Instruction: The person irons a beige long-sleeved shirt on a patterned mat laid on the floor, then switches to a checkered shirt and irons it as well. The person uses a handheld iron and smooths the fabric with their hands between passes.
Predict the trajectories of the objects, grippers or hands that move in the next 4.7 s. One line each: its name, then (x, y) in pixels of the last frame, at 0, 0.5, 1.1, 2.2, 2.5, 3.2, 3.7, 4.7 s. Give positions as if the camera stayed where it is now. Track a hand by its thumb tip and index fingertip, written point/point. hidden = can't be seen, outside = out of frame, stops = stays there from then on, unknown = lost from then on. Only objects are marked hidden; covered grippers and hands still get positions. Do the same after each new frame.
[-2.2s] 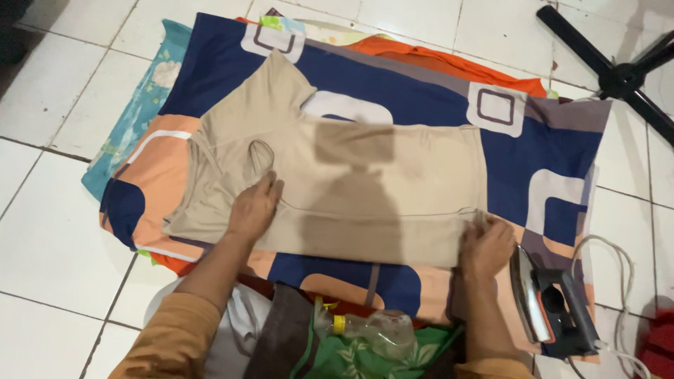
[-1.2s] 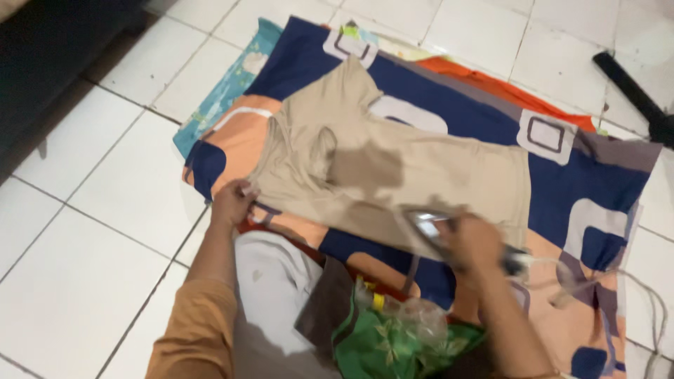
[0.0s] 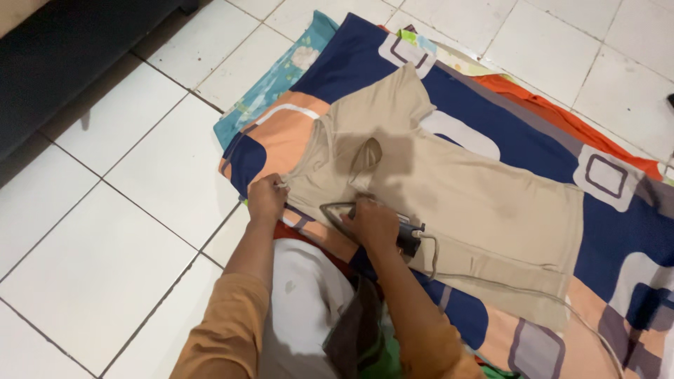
electric clothes iron: (374, 224) (453, 288) (485, 300) (566, 313) (572, 312) outside (650, 343) (650, 343)
left hand: (286, 189)/(280, 185) (352, 228)/(359, 222) (341, 237)/(373, 216) (428, 268)/(442, 239) (430, 265)/(443, 235) (418, 238)/(418, 221) (318, 160)/(347, 186) (332, 180)/(341, 174)
right hand: (339, 218)/(357, 210) (416, 271)/(438, 262) (438, 276)/(457, 267) (491, 280)/(515, 288) (493, 278)/(509, 281) (621, 341)/(651, 367) (366, 198)/(374, 181) (379, 222)/(362, 204)

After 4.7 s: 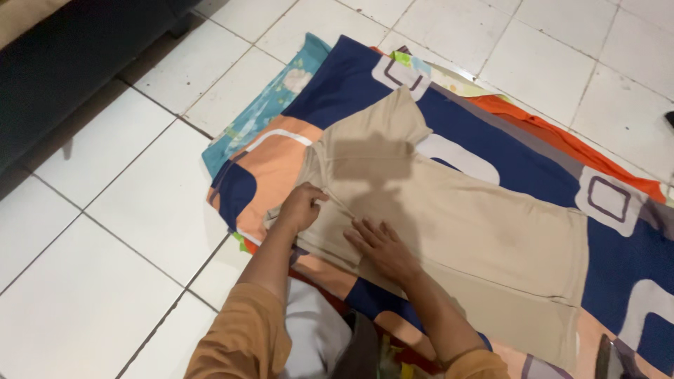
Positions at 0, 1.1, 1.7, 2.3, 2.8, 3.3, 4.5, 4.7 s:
beige shirt: (432, 232) (414, 259) (401, 258) (421, 260) (415, 258) stops
electric clothes iron: (623, 363) (623, 363) (623, 363) (623, 363) (623, 363) (656, 364) (364, 184) (368, 183)
left hand: (318, 206)/(327, 200) (308, 212)/(312, 193) (290, 168)/(277, 171) (301, 169)/(303, 155) (370, 231)/(374, 221) (342, 215)/(335, 219) (322, 228)/(303, 158) (321, 228)/(304, 159)
right hand: (367, 250)/(349, 231) (545, 317)/(554, 305) (522, 298)/(539, 276) (500, 278)/(529, 259) (583, 337)/(604, 339) (589, 309)/(633, 332) (339, 188)/(356, 171) (344, 186)/(361, 173)

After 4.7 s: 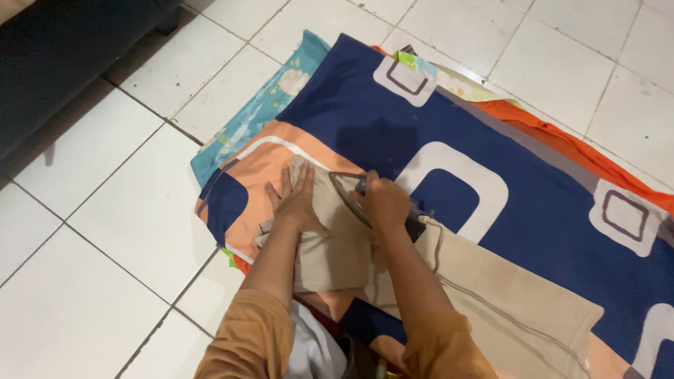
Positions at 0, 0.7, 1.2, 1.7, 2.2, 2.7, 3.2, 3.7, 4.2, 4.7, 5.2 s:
electric clothes iron: (379, 204) (521, 307) (490, 282) outside (574, 327) (587, 343) outside outside stops
left hand: (325, 242)/(308, 166) (395, 242)/(405, 211) (392, 241)/(400, 209) (389, 241)/(396, 210) (473, 280)/(486, 251) (472, 282)/(484, 249) (355, 198)/(359, 179) (307, 181)/(334, 202) (321, 194)/(317, 199) (318, 200)/(320, 191) (318, 208)/(320, 202)
right hand: (351, 197)/(370, 184) (485, 301)/(510, 276) (455, 269)/(477, 261) (587, 372)/(626, 378) (544, 303)/(576, 304) (569, 313)/(598, 328) (594, 348)/(621, 347) (369, 272)/(358, 265) (376, 213)/(395, 206) (378, 265)/(373, 261) (381, 206)/(397, 202)

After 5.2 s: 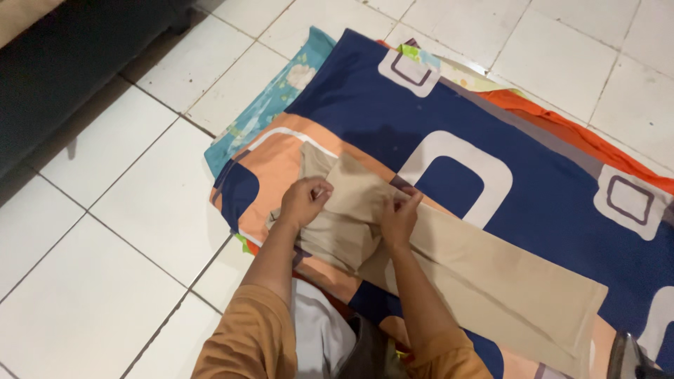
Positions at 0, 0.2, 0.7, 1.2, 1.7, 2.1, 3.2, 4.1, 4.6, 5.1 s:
beige shirt: (434, 261) (436, 257) (425, 261) (402, 248) (391, 242) (377, 240) (387, 250) (381, 230) (381, 236) (375, 229)
electric clothes iron: (634, 360) (634, 360) (634, 360) (634, 360) (634, 360) (634, 360) outside (442, 289) (473, 309) (444, 234)
left hand: (325, 196)/(327, 191) (320, 197)/(325, 190) (384, 246)/(386, 199) (505, 319)/(509, 266) (414, 226)/(435, 238) (400, 254)/(409, 236) (391, 274)/(378, 273) (365, 268)/(365, 270) (374, 274)/(365, 264) (375, 269)/(371, 267)
right hand: (387, 194)/(403, 190) (388, 198)/(398, 192) (430, 252)/(456, 228) (550, 321)/(567, 332) (440, 276)/(469, 245) (439, 266)/(475, 241) (622, 375)/outside (412, 289)/(434, 276) (442, 304)/(471, 288) (417, 221)/(438, 214)

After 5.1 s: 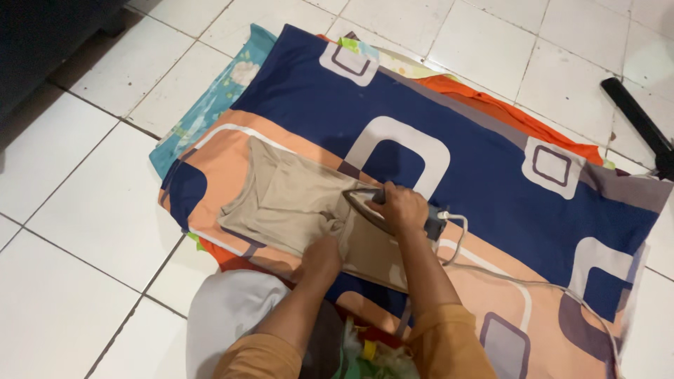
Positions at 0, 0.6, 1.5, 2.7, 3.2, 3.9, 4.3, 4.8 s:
beige shirt: (332, 216) (330, 217) (341, 220) (345, 220) (402, 246) (409, 237) (403, 243) (407, 243)
electric clothes iron: (395, 213) (404, 217) (531, 297) (531, 297) (519, 282) (400, 268) (424, 290) (436, 301)
left hand: (336, 254)/(332, 253) (338, 254)/(331, 253) (379, 296)/(367, 236) (360, 255)/(367, 258) (371, 280)/(372, 284) (339, 251)/(336, 254) (333, 237)/(331, 239) (350, 249)/(338, 250)
right hand: (367, 202)/(386, 193) (376, 211)/(394, 198) (426, 240)/(435, 242) (403, 199)/(417, 200) (506, 253)/(534, 261) (373, 265)/(391, 259) (394, 279)/(410, 260) (404, 287)/(425, 271)

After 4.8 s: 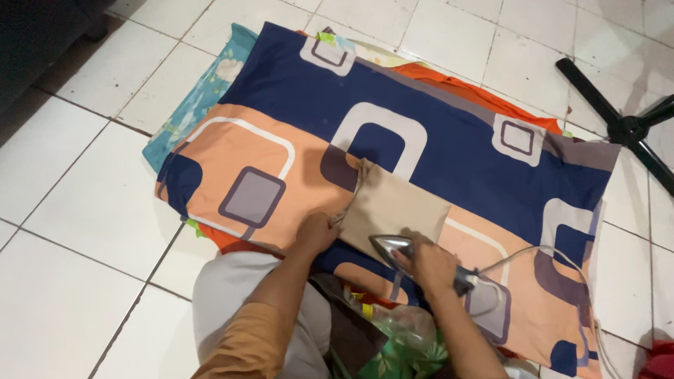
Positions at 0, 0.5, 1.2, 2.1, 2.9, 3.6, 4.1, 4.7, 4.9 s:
electric clothes iron: (421, 265) (392, 227) (404, 199) (521, 282) (521, 282) (404, 224) (387, 233) (402, 257) (418, 248)
left hand: (340, 228)/(328, 230) (339, 237)/(329, 237) (356, 202)/(347, 205) (382, 237)/(385, 209) (335, 190)/(354, 201) (332, 213)/(335, 208) (329, 209)/(333, 205) (344, 207)/(344, 209) (359, 214)/(356, 223)
right hand: (392, 253)/(409, 238) (365, 214)/(381, 212) (377, 189)/(394, 183) (426, 240)/(434, 246) (460, 254)/(459, 232) (388, 208)/(410, 209) (365, 221)/(381, 218) (381, 243)/(401, 236) (400, 230)/(424, 226)

